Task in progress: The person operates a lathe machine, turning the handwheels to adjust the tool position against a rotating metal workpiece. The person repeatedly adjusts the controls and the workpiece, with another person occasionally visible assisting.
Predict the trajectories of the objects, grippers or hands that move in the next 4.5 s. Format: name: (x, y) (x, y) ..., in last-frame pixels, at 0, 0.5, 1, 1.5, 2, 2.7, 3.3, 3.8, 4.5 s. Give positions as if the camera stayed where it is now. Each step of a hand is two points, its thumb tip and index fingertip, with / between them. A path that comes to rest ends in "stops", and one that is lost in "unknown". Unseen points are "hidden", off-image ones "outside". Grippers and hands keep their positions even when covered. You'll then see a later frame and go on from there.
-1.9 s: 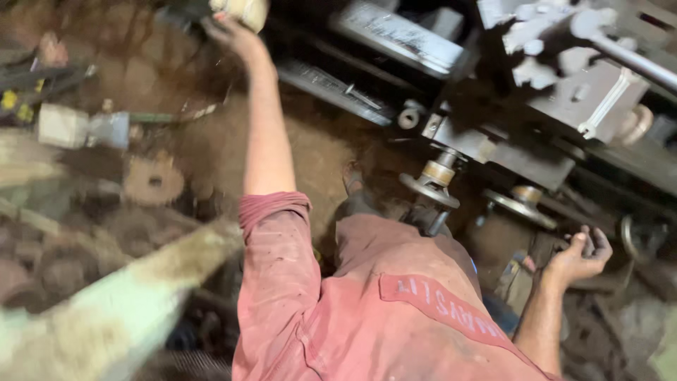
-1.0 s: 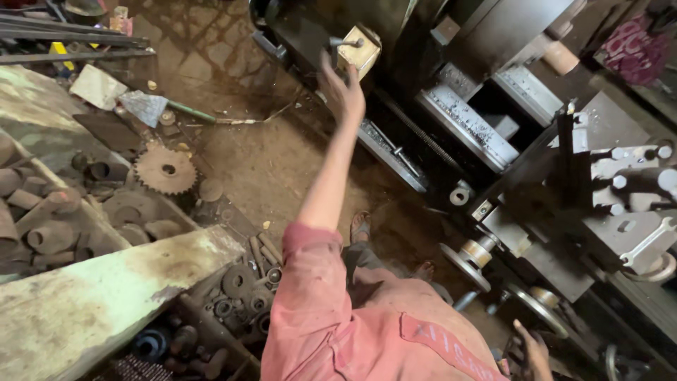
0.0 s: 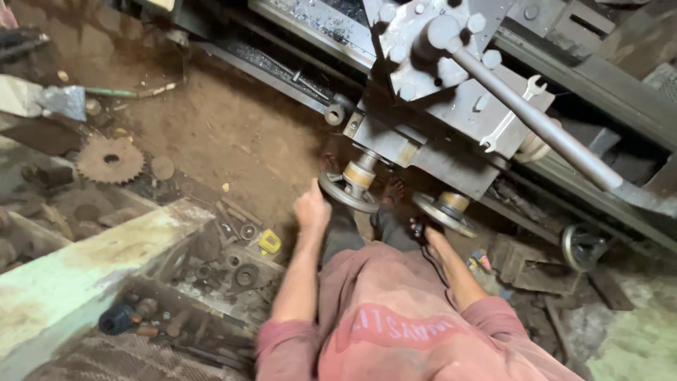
spoked cross-slide handwheel with brass collar: (348, 194) (346, 197) (340, 194) (343, 189) (341, 185) (336, 187) (335, 185) (332, 185) (340, 185)
large spoked carriage handwheel: (444, 215) (445, 219) (439, 219) (442, 210) (434, 207) (436, 206) (430, 207) stops
left hand: (336, 196)/(329, 199) (328, 212)/(323, 205) (346, 223)/(341, 216) (355, 209)/(354, 216) (343, 194)/(333, 178) (323, 174)/(332, 183) (324, 174)/(331, 182) (322, 177)/(331, 179) (355, 198)/(346, 190)
right hand: (414, 200)/(403, 206) (444, 219)/(442, 220) (433, 220)/(431, 224) (447, 228)/(461, 221) (439, 220)/(452, 212) (431, 210)/(459, 198) (418, 206)/(434, 199) (406, 204)/(420, 183) (416, 210)/(419, 188)

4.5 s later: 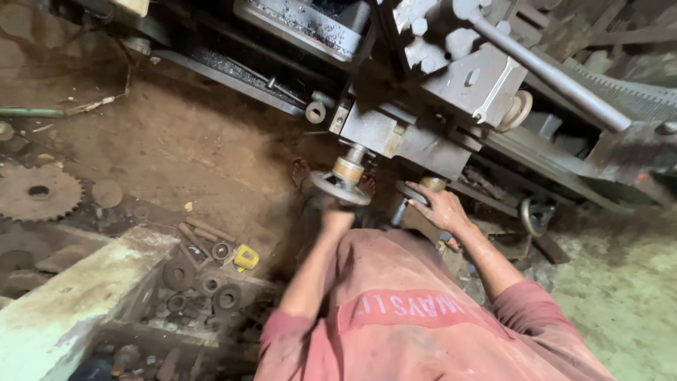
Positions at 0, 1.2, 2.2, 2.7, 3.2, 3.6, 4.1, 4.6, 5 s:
spoked cross-slide handwheel with brass collar: (340, 188) (333, 192) (331, 192) (330, 197) (331, 194) (328, 194) (325, 189) stops
large spoked carriage handwheel: (423, 198) (417, 198) (416, 200) (415, 203) (412, 200) (408, 200) (408, 196) stops
left hand: (347, 199)/(337, 193) (332, 208)/(333, 201) (345, 203)/(336, 200) (353, 208)/(347, 206) (371, 210)/(341, 189) (370, 200)/(325, 184) (361, 184)/(316, 184) (359, 184)/(321, 181) (350, 187)/(337, 196)
right hand: (410, 203)/(409, 182) (407, 201)/(411, 184) (404, 203)/(400, 183) (402, 207)/(399, 187) (395, 198)/(397, 183) (387, 196)/(391, 182) (396, 201)/(385, 182) (392, 198)/(381, 181) (389, 197)/(379, 178)

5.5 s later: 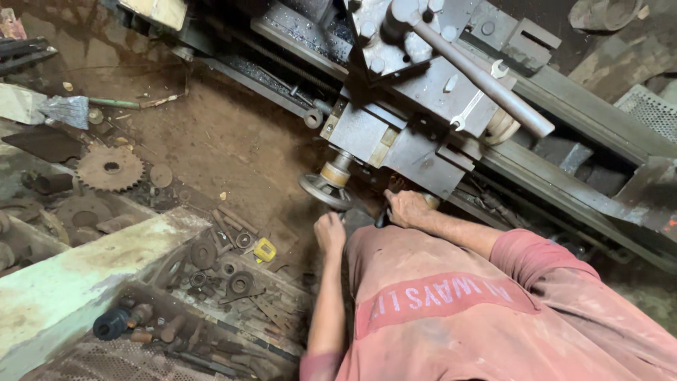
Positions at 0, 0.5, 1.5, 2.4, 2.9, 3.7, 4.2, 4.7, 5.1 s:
spoked cross-slide handwheel with brass collar: (325, 193) (329, 208) (335, 212) (333, 206) (332, 204) (320, 196) (324, 195) (319, 192) (319, 192)
left hand: (327, 201)/(332, 215) (321, 197)/(314, 199) (332, 212)/(332, 219) (348, 220)/(316, 203) (363, 217)/(326, 202) (292, 180)/(326, 202) (318, 209)/(294, 184) (307, 202)/(294, 177) (312, 187)/(313, 178)
right hand: (386, 211)/(385, 189) (361, 239)/(347, 213) (315, 212)/(305, 196) (311, 202)/(309, 200) (312, 199)/(301, 182) (334, 204)/(303, 188) (328, 210)/(301, 180) (343, 216)/(306, 189) (344, 211)/(311, 196)

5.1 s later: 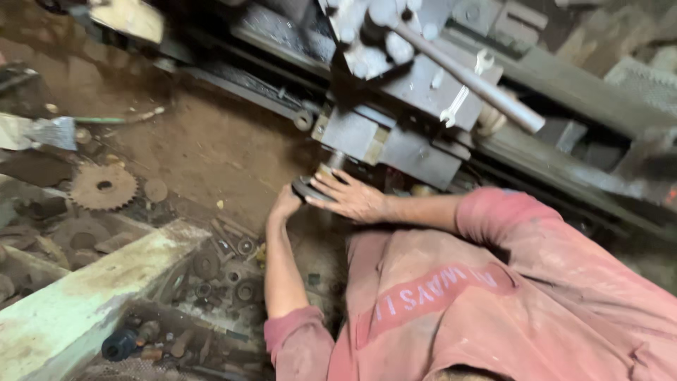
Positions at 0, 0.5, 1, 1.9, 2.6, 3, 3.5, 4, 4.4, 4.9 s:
left hand: (308, 189)/(309, 179) (312, 183)/(306, 179) (354, 204)/(331, 201) (293, 188)/(326, 202) (306, 207)/(293, 187) (315, 189)/(306, 184) (333, 185)/(328, 176) (341, 205)/(333, 205) (293, 196)/(319, 210) (279, 180)/(307, 203)
right hand: (343, 211)/(308, 199) (311, 201)/(293, 184) (292, 192)/(295, 179) (350, 228)/(319, 205) (320, 209)/(298, 184) (298, 194)/(296, 175) (322, 203)/(294, 188) (297, 197)/(294, 188) (300, 200)/(297, 184) (322, 210)/(296, 197)

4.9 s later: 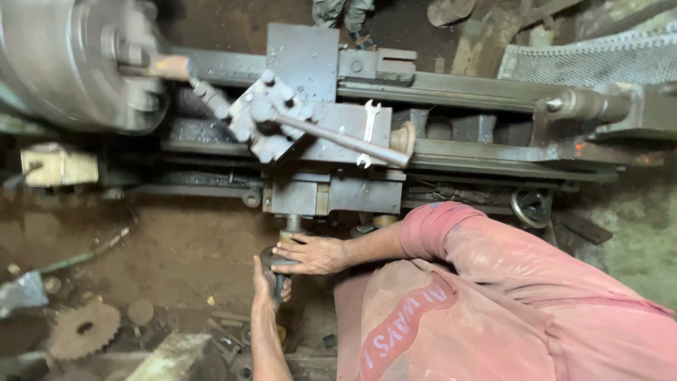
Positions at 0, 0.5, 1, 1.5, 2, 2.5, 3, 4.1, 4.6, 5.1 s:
spoked cross-slide handwheel with brass collar: (286, 261) (289, 262) (289, 261) (303, 258) (288, 257) (283, 258) (287, 256) (291, 261) (295, 260) (296, 255)
double open-ended steel wrench: (368, 133) (368, 133) (368, 133) (368, 133) (368, 133) (368, 133) (368, 133) (367, 140) (392, 143) (387, 202)
left hand: (252, 258)/(287, 269) (279, 267)/(269, 251) (279, 242)/(288, 240) (324, 254)/(312, 250) (250, 257)/(279, 275) (235, 263)/(236, 263) (270, 255)/(259, 247) (278, 254)/(273, 250) (293, 247)/(278, 239) (307, 262)/(295, 231)
right hand: (300, 272)/(269, 270) (286, 268)/(273, 255) (290, 275)/(265, 254) (290, 264)/(271, 255) (335, 259)/(325, 253) (393, 175)/(391, 160) (384, 79)/(372, 59) (369, 186)/(357, 156) (410, 154)/(406, 145) (403, 212)/(403, 209)

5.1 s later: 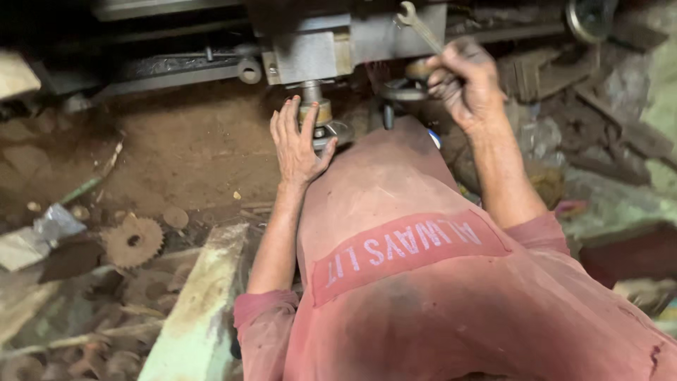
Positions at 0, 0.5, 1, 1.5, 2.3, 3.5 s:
double open-ended steel wrench: (428, 38) (416, 69) (383, 49) (380, 47) (376, 42) outside
left hand: (336, 138)/(314, 104) (337, 147)/(323, 108) (352, 143)/(342, 105) (353, 143)/(344, 114) (355, 144)/(344, 116) (342, 125)/(330, 105)
right hand: (452, 47)/(449, 44) (400, 63)/(404, 61) (386, 45)/(396, 41) (384, 53)/(381, 36) (378, 42)/(373, 28) outside

